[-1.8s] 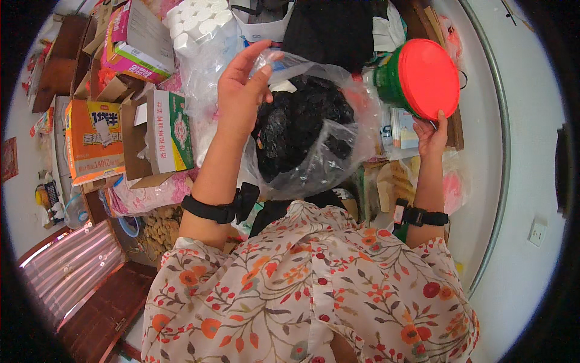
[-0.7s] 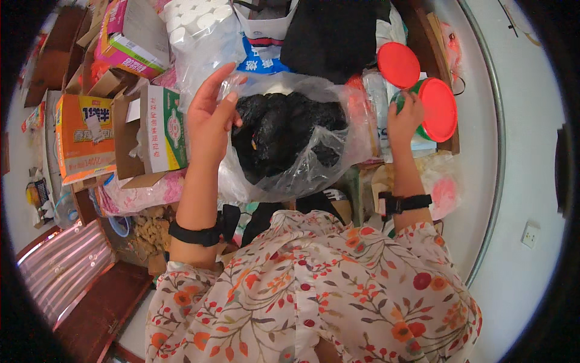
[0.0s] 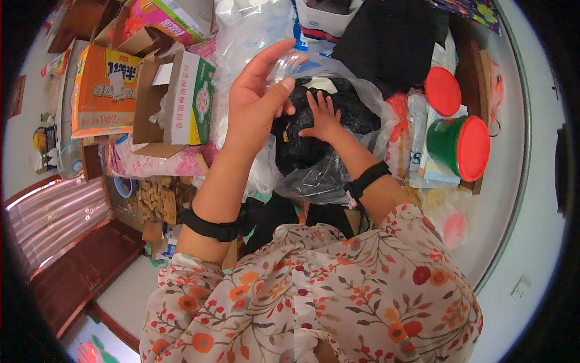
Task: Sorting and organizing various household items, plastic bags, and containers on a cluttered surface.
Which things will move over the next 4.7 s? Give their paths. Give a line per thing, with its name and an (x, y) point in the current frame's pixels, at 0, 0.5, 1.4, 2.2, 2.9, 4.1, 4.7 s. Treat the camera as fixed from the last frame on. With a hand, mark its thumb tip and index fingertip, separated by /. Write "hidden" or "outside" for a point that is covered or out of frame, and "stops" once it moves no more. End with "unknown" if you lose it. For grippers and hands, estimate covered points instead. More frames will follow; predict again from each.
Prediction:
large clear plastic bag: (326, 127) (314, 127) (304, 128) (307, 141) (300, 134) (287, 138) (287, 138)
black plastic bag: (322, 125) (336, 141) (329, 135) (322, 158) (298, 139) stops
folded white cloth: (321, 85) (321, 85) (321, 85) (321, 85) (301, 112) (292, 132) (281, 140)
left hand: (293, 82)/(288, 44) (264, 79)/(262, 47) (257, 94)/(255, 61) (263, 108)/(262, 73) (254, 112)/(253, 81) (255, 125)/(215, 90) (270, 146)/(260, 116)
right hand: (303, 131)/(308, 90) (349, 168)/(348, 164) (316, 139)/(313, 131) (343, 166)/(342, 156) (301, 123)/(309, 94) (332, 131)/(308, 118) (309, 131)/(307, 119)

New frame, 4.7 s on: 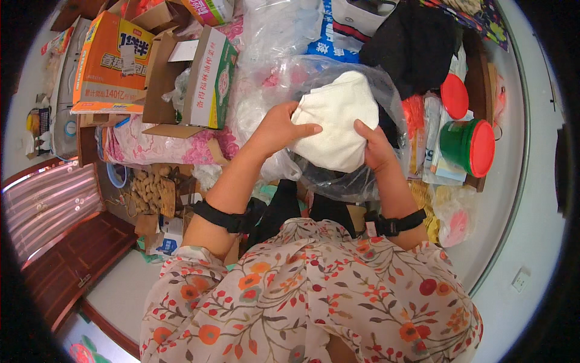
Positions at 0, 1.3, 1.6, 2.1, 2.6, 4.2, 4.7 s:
folded white cloth: (336, 122) (337, 166) (295, 115) (290, 80) (284, 80) (302, 92) (297, 90)
pink and black floral cloth: (331, 115) (331, 115) (330, 113) (332, 111) (337, 118) (331, 148) (342, 103)
left hand: (318, 128)/(302, 99) (306, 168)/(311, 140) (278, 124)/(271, 109) (283, 108)/(271, 93) (280, 108)/(268, 92) (291, 101)/(282, 88) (288, 96)/(276, 84)
right hand: (356, 117)/(348, 107) (337, 156)/(326, 140) (328, 133)/(327, 120) (322, 121)/(318, 112) (339, 126)/(336, 111) (312, 127)/(311, 108) (347, 123)/(346, 103)

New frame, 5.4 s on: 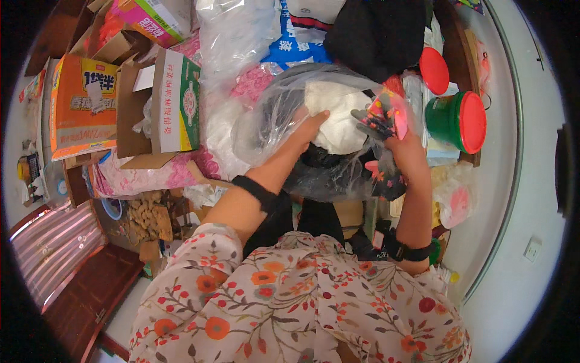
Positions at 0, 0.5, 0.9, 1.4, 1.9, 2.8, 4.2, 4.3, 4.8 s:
large clear plastic bag: (322, 132) (322, 132) (322, 132) (322, 132) (322, 132) (322, 132) (322, 132) (322, 132) (306, 126)
black plastic bag: (322, 156) (322, 156) (297, 138) (307, 151) (309, 143) (358, 173) stops
folded white cloth: (337, 116) (335, 105) (331, 105) (331, 105) (331, 105) (331, 105) hidden hidden hidden
pink and black floral cloth: (384, 132) (372, 133) (340, 94) (334, 109) (336, 110) (346, 114) stops
bag of white plastic bags: (231, 141) (231, 141) (231, 141) (231, 141) (231, 141) (236, 139) (288, 146) (334, 149) (385, 165)
left hand: (330, 110)/(324, 104) (327, 118)/(310, 111) (323, 143)/(306, 117) (314, 145)/(305, 123) (321, 130)/(316, 112) (234, 146)/(234, 129) (336, 196)/(357, 164) (354, 188)/(379, 153) (284, 131)/(287, 102)
right hand: (390, 142)/(397, 108) (368, 147)/(381, 121) (338, 112)/(350, 80) (326, 118)/(323, 102) (322, 127)/(321, 102) (314, 175)/(315, 153) (337, 163)/(346, 133) (391, 155)/(400, 131) (420, 172)/(432, 155)

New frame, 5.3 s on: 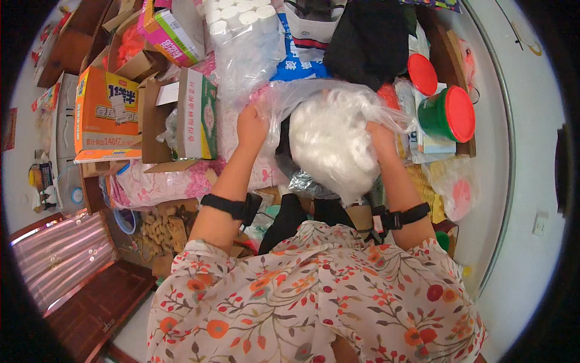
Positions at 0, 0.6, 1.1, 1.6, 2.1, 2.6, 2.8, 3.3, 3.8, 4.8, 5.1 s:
large clear plastic bag: (313, 136) (326, 135) (328, 134) (329, 133) (333, 140) (332, 139) (334, 140) (336, 148) (333, 148) stops
bag of white plastic bags: (334, 141) (310, 130) (301, 134) (313, 122) (315, 133) stops
left hand: (264, 100)/(265, 107) (298, 121)/(301, 138) (303, 133)/(309, 145) (310, 154)/(300, 113) (304, 135)/(297, 125) (279, 105)/(282, 93) (291, 111)/(300, 107) (350, 178)/(365, 151) (342, 175)/(346, 166) (329, 146)/(331, 148) (327, 162)/(334, 146)
right hand: (364, 123)/(363, 116) (317, 153)/(310, 141) (308, 150)/(308, 145) (316, 153)/(312, 140) (363, 196)/(371, 185) (382, 169)/(394, 158) (395, 173)/(400, 164) (384, 161)/(378, 152) (359, 161)/(352, 152) (329, 169)/(327, 168) (345, 146)/(341, 142)

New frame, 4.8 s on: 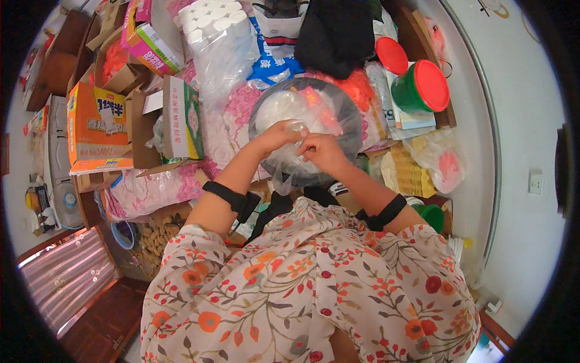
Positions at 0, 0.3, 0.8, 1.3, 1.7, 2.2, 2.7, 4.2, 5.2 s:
large clear plastic bag: (304, 132) (306, 131) (303, 130) (301, 127) (301, 129) (302, 130) (303, 125) (304, 120) (301, 126)
left hand: (301, 128)/(305, 130) (302, 143)/(307, 128) (291, 130)/(296, 123) (290, 134)/(282, 136) (274, 144)/(264, 150) (266, 153)/(260, 158) (290, 123)/(286, 136) (277, 108)/(278, 126) (304, 137)/(298, 135)
right hand: (305, 149)/(303, 148) (318, 127)/(314, 123) (307, 122)/(306, 125) (315, 118)/(326, 118) (332, 118)/(338, 118) (342, 124)/(349, 124) (327, 104)/(329, 103) (324, 103)/(324, 95) (311, 112)/(307, 113)

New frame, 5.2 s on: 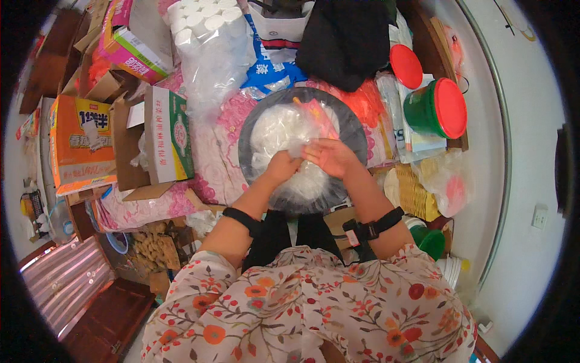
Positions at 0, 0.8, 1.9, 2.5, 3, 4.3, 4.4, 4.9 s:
large clear plastic bag: (302, 151) (304, 151) (300, 154) (300, 153) (300, 152) (297, 152) (293, 150) (274, 143)
round black basin: (302, 151) (302, 151) (302, 151) (302, 151) (302, 151) (298, 151) (295, 148) (276, 140)
left hand: (305, 161)/(298, 158) (305, 169)/(305, 158) (289, 172)/(296, 165) (287, 169)/(291, 162) (280, 177)/(285, 169) (231, 159)/(230, 155) (230, 154)/(228, 154) (222, 148)/(208, 148)
right hand: (315, 138)/(310, 137) (319, 152)/(312, 141) (300, 166)/(293, 168) (301, 168)/(295, 166) (299, 167)/(297, 167) (353, 152)/(355, 146) (348, 151)/(350, 143) (342, 121)/(342, 120)

